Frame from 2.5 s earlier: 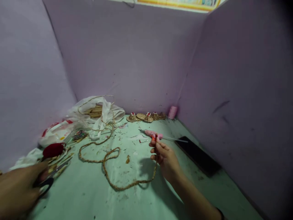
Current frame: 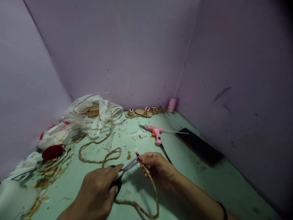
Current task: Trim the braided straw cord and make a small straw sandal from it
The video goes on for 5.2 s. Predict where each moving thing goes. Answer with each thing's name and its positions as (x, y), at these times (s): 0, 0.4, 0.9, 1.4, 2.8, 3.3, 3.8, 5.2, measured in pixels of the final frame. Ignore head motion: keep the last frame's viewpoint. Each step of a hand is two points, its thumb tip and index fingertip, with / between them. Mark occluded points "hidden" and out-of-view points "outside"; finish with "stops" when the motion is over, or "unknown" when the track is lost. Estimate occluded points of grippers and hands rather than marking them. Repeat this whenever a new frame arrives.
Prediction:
black-handled scissors: (123, 171) (123, 171) (124, 173) (125, 180) (131, 182) (129, 183) (128, 181) (125, 179)
braided straw cord: (104, 161) (104, 162) (103, 162) (95, 163) (93, 164) stops
left hand: (110, 185)/(123, 167) (109, 184)/(122, 165) (115, 186)/(128, 167) (120, 193)/(128, 184) (124, 201)/(134, 183) (123, 199)/(132, 185) (123, 197)/(131, 187) (117, 197)/(130, 178)
right hand: (139, 161)/(139, 162) (137, 163)/(138, 163) (138, 161)/(140, 161) (140, 155)/(143, 155) (144, 152)/(146, 155) (144, 153)/(145, 155) (139, 159)/(141, 161) (136, 165)/(137, 166)

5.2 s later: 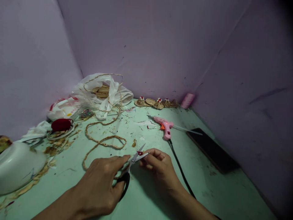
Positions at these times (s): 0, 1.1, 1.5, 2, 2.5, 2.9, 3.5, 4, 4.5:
black-handled scissors: (130, 165) (129, 171) (131, 169) (129, 169) (129, 171) (94, 136) (83, 139) (80, 133) (80, 129)
left hand: (121, 180)/(134, 165) (117, 186)/(135, 183) (124, 182)/(132, 187) (121, 181)/(130, 177) (119, 186)/(130, 185) (93, 141)/(91, 143) (79, 143)/(74, 147) (74, 142)/(74, 140) (85, 131)/(82, 127)
right hand: (143, 154)/(144, 156) (140, 162)/(142, 162) (140, 159)/(141, 160) (139, 163)/(137, 165) (139, 163)/(139, 170) (145, 150)/(144, 151) (144, 149)/(144, 150) (147, 147)/(144, 145) (145, 149)/(147, 150)

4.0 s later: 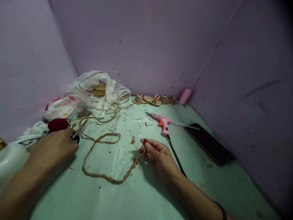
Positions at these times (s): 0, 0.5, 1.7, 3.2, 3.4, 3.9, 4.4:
black-handled scissors: (77, 132) (77, 128) (130, 167) (75, 139) stops
left hand: (71, 141)/(72, 140) (82, 131)/(79, 126) (121, 186)/(133, 176) (135, 171)/(131, 182) (133, 172)/(129, 182) (133, 170)/(126, 181) (133, 165)/(131, 174)
right hand: (144, 143)/(142, 142) (143, 145)/(146, 147) (134, 163)/(136, 163) (138, 152)/(138, 155) (137, 154)/(137, 158) (139, 148)/(139, 154) (134, 155)/(134, 155)

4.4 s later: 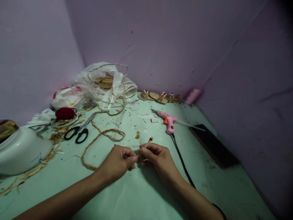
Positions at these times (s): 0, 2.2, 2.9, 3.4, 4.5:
pink hot glue gun: (168, 119) (167, 117) (194, 140) (194, 170) (183, 176)
left hand: (138, 158)/(135, 167) (136, 163)/(131, 174) (138, 168)/(135, 177) (139, 167)/(138, 173) (138, 165)/(138, 171)
right hand: (140, 149)/(140, 149) (166, 125)/(173, 133) (192, 157)/(187, 148) (193, 181)/(188, 167) (187, 186)/(183, 171)

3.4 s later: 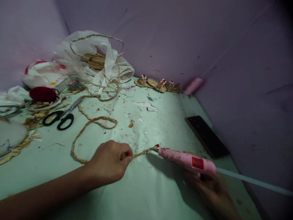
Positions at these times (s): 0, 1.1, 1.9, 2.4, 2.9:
pink hot glue gun: (189, 161) (177, 167) (177, 166) (182, 166) (186, 163)
right hand: (185, 171)/(181, 157) (178, 175)/(175, 160) (178, 175)/(176, 160) (182, 174)/(180, 158) (185, 172)/(182, 157)

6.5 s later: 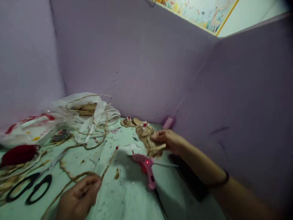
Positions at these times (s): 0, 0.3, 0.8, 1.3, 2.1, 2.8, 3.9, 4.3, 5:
braided straw cord: hidden (87, 174) (71, 183) (73, 180) (75, 178) (73, 179) (64, 197) stops
small woven straw sandal: (149, 140) (109, 199) (112, 202) (112, 202) (112, 200) (111, 197) (110, 210) (109, 210) (109, 213)
right hand: (151, 137)/(153, 141) (118, 203)/(117, 208) (149, 187)/(148, 181) (132, 205)/(128, 202) (127, 212)/(121, 194) outside/(104, 208) (124, 217)/(121, 213) (125, 217)/(122, 213) (133, 201)/(131, 199)

